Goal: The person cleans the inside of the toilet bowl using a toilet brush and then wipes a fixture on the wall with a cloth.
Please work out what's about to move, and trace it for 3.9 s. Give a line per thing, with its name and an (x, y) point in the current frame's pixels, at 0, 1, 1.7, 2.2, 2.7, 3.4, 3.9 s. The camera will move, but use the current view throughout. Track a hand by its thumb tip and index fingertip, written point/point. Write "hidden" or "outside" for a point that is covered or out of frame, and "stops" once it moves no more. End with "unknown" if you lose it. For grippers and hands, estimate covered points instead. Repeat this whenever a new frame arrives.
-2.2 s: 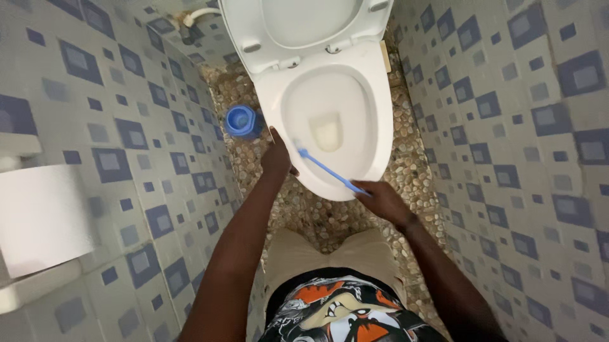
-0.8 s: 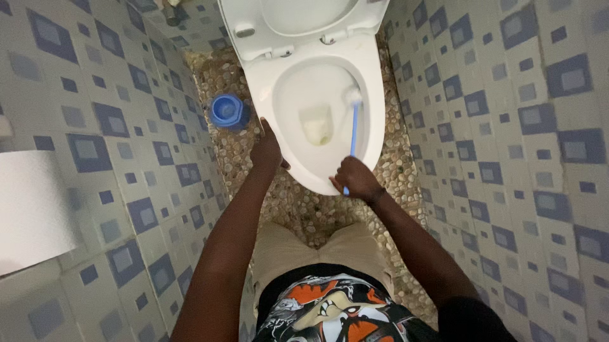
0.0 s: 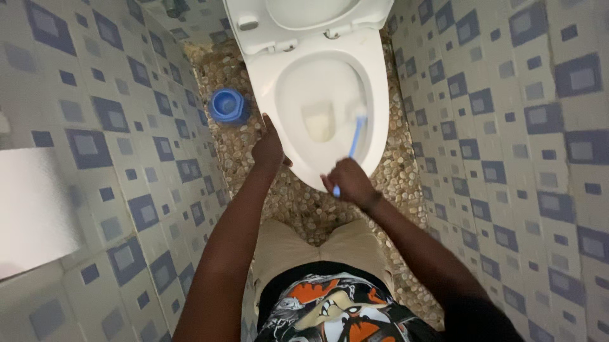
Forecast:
blue toilet brush: (354, 147) (334, 128) (384, 159) (379, 164) (347, 177) (357, 175) (365, 131)
left hand: (287, 152)/(261, 113) (278, 136)/(262, 115) (280, 139)/(262, 117) (281, 139)/(263, 115) (278, 140)/(260, 116) (288, 158)/(262, 117) (281, 148)/(260, 117)
right hand: (322, 177)/(336, 191) (343, 112)/(338, 118) (430, 133)/(421, 158) (412, 149)/(401, 170) (374, 173)/(370, 195) (364, 176)/(366, 195) (365, 155)/(368, 164)

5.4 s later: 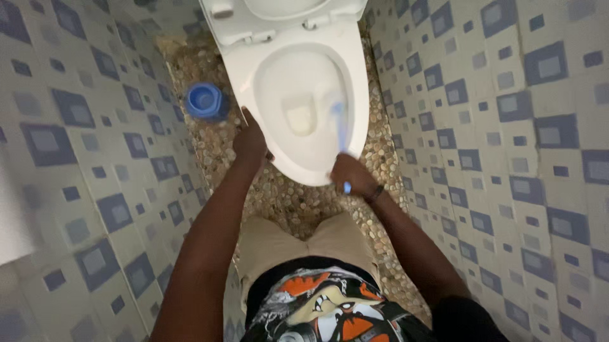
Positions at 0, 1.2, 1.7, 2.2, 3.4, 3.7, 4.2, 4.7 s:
blue toilet brush: (343, 143) (324, 175) (310, 126) (340, 173) (323, 157) (312, 164) (324, 174) (331, 180)
left hand: (243, 111)/(252, 124) (266, 147)/(239, 109) (259, 134)/(240, 108) (279, 169)/(244, 114) (261, 111)/(234, 108) stops
right hand: (323, 177)/(337, 181) (335, 182)/(340, 196) (311, 115)/(310, 128) (367, 180)/(358, 189) (352, 157)/(337, 163) (334, 175)/(323, 171) (337, 183)/(333, 197) (320, 197)/(326, 206)

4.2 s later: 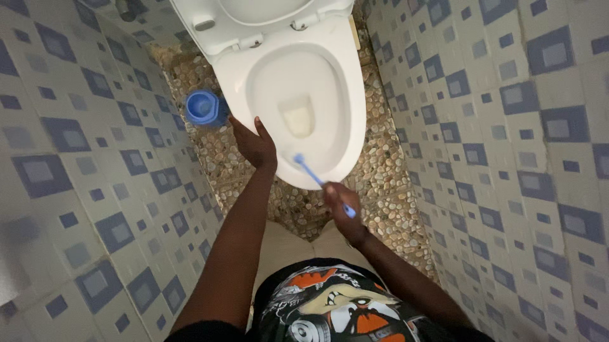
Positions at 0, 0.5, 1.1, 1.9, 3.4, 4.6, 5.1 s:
blue toilet brush: (319, 181) (326, 187) (330, 152) (325, 148) (300, 133) (320, 167) (345, 172)
right hand: (332, 189)/(329, 204) (315, 205)/(322, 213) (326, 168)/(336, 185) (316, 176)/(324, 189) (292, 130)/(296, 138) (342, 175)/(343, 182) (377, 170)/(371, 189)

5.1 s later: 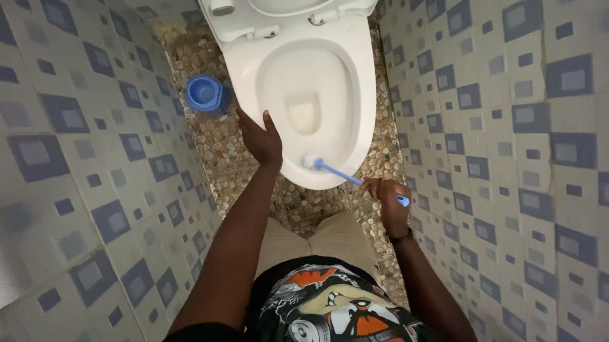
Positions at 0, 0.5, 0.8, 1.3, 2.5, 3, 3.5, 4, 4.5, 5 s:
blue toilet brush: (353, 180) (311, 127) (332, 111) (338, 88) (342, 184) (311, 168) (305, 102) (349, 98) (326, 151) (319, 126)
right hand: (386, 180)/(379, 198) (316, 121)/(316, 127) (359, 106)/(348, 108) (374, 89)/(357, 87) (377, 188)/(359, 192) (327, 182)/(318, 182) (338, 96)/(323, 103) (377, 113)/(367, 121) (341, 163)/(334, 155) (332, 126)/(325, 125)

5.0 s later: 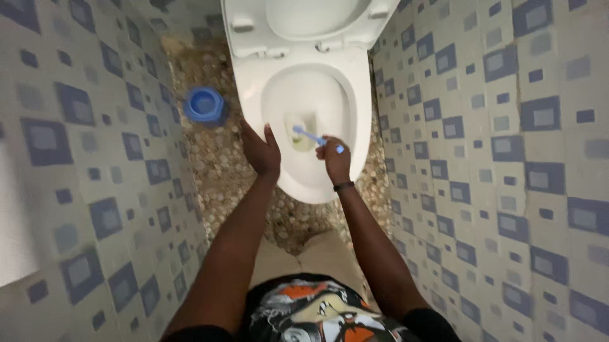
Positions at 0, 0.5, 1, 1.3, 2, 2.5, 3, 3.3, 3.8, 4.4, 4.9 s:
right hand: (329, 139)/(322, 138) (332, 135)/(321, 132) (337, 138)/(325, 135) (343, 142)/(331, 139) (334, 138)/(323, 135) (335, 142)/(325, 139) (325, 149)/(318, 146) (310, 144)/(306, 143) (318, 130)/(317, 139) (327, 131)/(321, 132) (329, 140)/(322, 140)

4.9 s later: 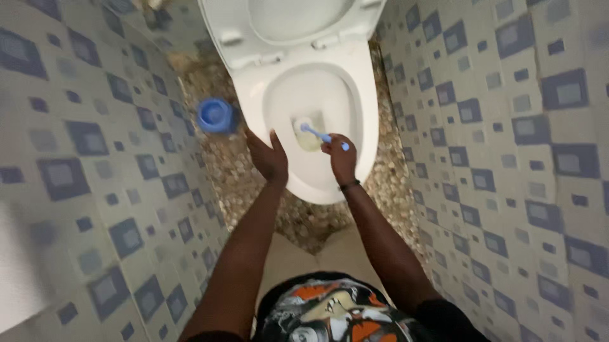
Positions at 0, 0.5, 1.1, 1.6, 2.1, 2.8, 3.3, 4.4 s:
blue toilet brush: (322, 136) (323, 140) (326, 162) (328, 167) (327, 156) (319, 150) (319, 150) (324, 154)
right hand: (337, 140)/(330, 140) (331, 131)/(323, 141) (335, 164)/(333, 179) (328, 177)/(328, 184) (336, 160)/(335, 174) (321, 160)/(324, 163) (318, 159)/(328, 166) (327, 169)/(328, 173)

